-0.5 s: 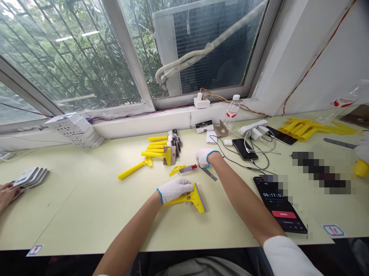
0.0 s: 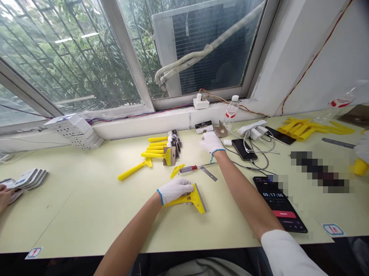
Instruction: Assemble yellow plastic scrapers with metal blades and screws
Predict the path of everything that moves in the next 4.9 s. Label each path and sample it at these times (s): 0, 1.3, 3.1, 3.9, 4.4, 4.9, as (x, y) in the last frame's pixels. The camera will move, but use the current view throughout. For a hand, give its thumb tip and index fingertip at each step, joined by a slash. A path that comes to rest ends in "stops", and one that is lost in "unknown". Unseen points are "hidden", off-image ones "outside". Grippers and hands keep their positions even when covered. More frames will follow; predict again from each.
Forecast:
yellow scraper with blade: (186, 199) (148, 137) (171, 151) (135, 153) (156, 159) (154, 162)
cardboard packaging sleeve: (220, 130) (187, 153) (168, 126) (145, 149) (168, 156) (165, 155)
yellow scraper handle: (136, 169) (136, 169) (136, 169) (136, 169) (136, 169) (129, 172)
left hand: (197, 189)/(192, 194) (127, 123)/(135, 123) unknown

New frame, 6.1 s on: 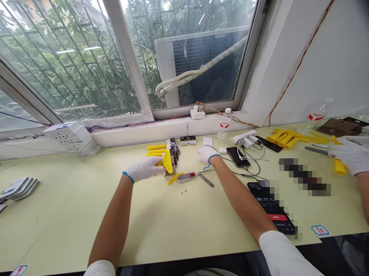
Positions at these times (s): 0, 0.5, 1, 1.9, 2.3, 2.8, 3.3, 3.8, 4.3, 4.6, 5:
yellow scraper handle: (157, 164) (172, 177) (186, 201) (169, 212) (171, 213) (172, 210) (176, 213) (181, 213) (178, 207) stops
metal blade strip: (206, 180) hidden hidden (191, 198) (191, 197) (192, 197) (196, 201) (200, 200) stops
left hand: (165, 169)/(164, 169) (186, 179)/(183, 180) (195, 194)/(196, 189) (191, 206)/(190, 211) (191, 208)/(193, 212) (192, 205)/(193, 209) (189, 199)/(185, 204) (177, 186)/(179, 181) (178, 183)/(179, 184) (177, 183)/(177, 175) (175, 181)/(178, 179)
right hand: (202, 159)/(201, 156) (204, 181)/(204, 177) (201, 181)/(205, 177) (191, 200)/(188, 195) (192, 201)/(191, 199) (194, 203)/(195, 201) (198, 206)/(194, 204) (203, 204)/(206, 205) (199, 201)/(203, 203) stops

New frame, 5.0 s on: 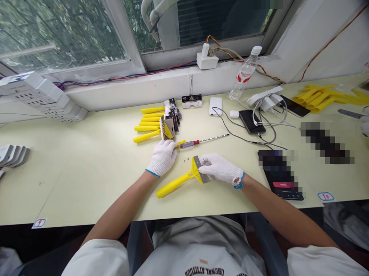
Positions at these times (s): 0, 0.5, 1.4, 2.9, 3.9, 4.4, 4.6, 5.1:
yellow scraper handle: (179, 182) (179, 182) (183, 195) (182, 184) (179, 184) stops
yellow clamp plate: (179, 144) (171, 145) (202, 174) (201, 165) stops
left hand: (174, 149)/(178, 147) (168, 148)/(171, 146) (193, 182)/(203, 177) (192, 168)/(196, 169) (194, 165)/(194, 164) (192, 163)/(195, 167) stops
right hand: (201, 171)/(204, 171) (202, 171)/(205, 171) (201, 173)/(203, 175) (202, 168)/(204, 170) (198, 168)/(196, 167) (199, 169)/(198, 168) stops

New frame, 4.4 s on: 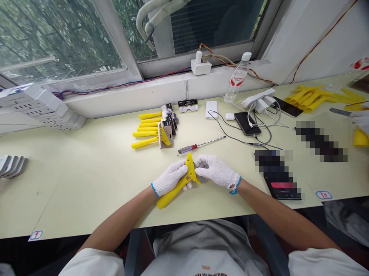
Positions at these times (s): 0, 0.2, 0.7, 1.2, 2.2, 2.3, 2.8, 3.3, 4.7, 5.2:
yellow scraper handle: (178, 189) (178, 187) (177, 187) (176, 189) (174, 190) (174, 190) (174, 191) (174, 188) (174, 195) (176, 200)
metal blade strip: hidden hidden hidden (195, 169) hidden hidden (191, 163) (194, 167) (199, 183) (203, 192)
yellow clamp plate: (192, 168) (193, 167) (192, 168) (194, 177) (195, 175) (195, 175) (197, 179) (191, 170) (195, 185) (198, 193)
left hand: (190, 167)/(193, 170) (192, 170)/(195, 171) (190, 168)/(196, 170) (195, 179)/(197, 171) (194, 169)/(193, 172) (194, 169)/(194, 172) (197, 179)/(194, 178) (192, 172)/(192, 172) (194, 191)/(195, 186) (196, 198)/(194, 193)
right hand: (198, 172)/(197, 171) (197, 171)/(198, 171) (198, 171)/(199, 171) (196, 171)/(197, 171) (194, 170)/(193, 170) (194, 170)/(193, 171) (193, 171)/(195, 171) (194, 170)/(195, 172) (198, 164)/(197, 164) (189, 169)/(183, 161)

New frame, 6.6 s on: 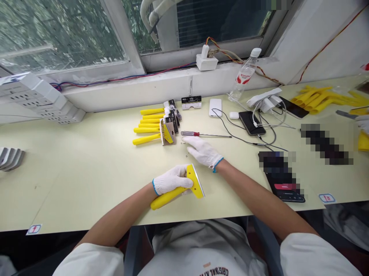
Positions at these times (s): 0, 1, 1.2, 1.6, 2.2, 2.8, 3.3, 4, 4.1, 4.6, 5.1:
metal blade strip: (198, 180) (199, 179) (199, 179) (200, 179) (198, 171) hidden hidden hidden hidden hidden hidden
yellow clamp plate: (194, 182) (196, 180) (195, 181) (196, 181) (195, 173) (195, 177) (195, 177) (194, 176) (195, 176) (195, 178) (196, 178)
left hand: (194, 186)/(194, 182) (198, 186)/(196, 182) (198, 186)/(198, 182) (198, 186)/(198, 183) (195, 179)/(197, 175) (196, 179)/(195, 176) (195, 179)/(194, 179) (194, 179)/(196, 176) (194, 178)/(196, 176) stops
right hand: (188, 147)/(182, 139) (195, 151)/(189, 147) (195, 157)/(193, 156) (193, 162)/(195, 162) (194, 156)/(194, 159) (189, 165)/(188, 165) (191, 166)/(186, 165) (191, 168)/(187, 164) (191, 168)/(188, 164) (187, 165)/(191, 165) (187, 167)/(191, 167)

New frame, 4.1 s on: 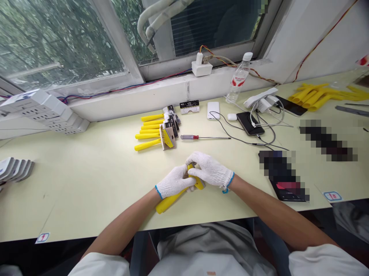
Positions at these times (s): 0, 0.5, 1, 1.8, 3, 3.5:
yellow scraper handle: (178, 194) (177, 194) (177, 193) (177, 193) (178, 175) (172, 170)
yellow clamp plate: (196, 179) (197, 181) (197, 181) (196, 178) (195, 167) (182, 159)
left hand: (196, 182)/(197, 179) (197, 181)/(197, 177) (197, 180)/(196, 177) (197, 180)/(197, 177) (187, 175)/(191, 161) (182, 169)/(184, 168)
right hand: (192, 171)/(189, 167) (188, 169)/(192, 169) (188, 170)/(192, 171) (191, 167)/(186, 160) (196, 165)/(196, 166) (196, 155)/(196, 160)

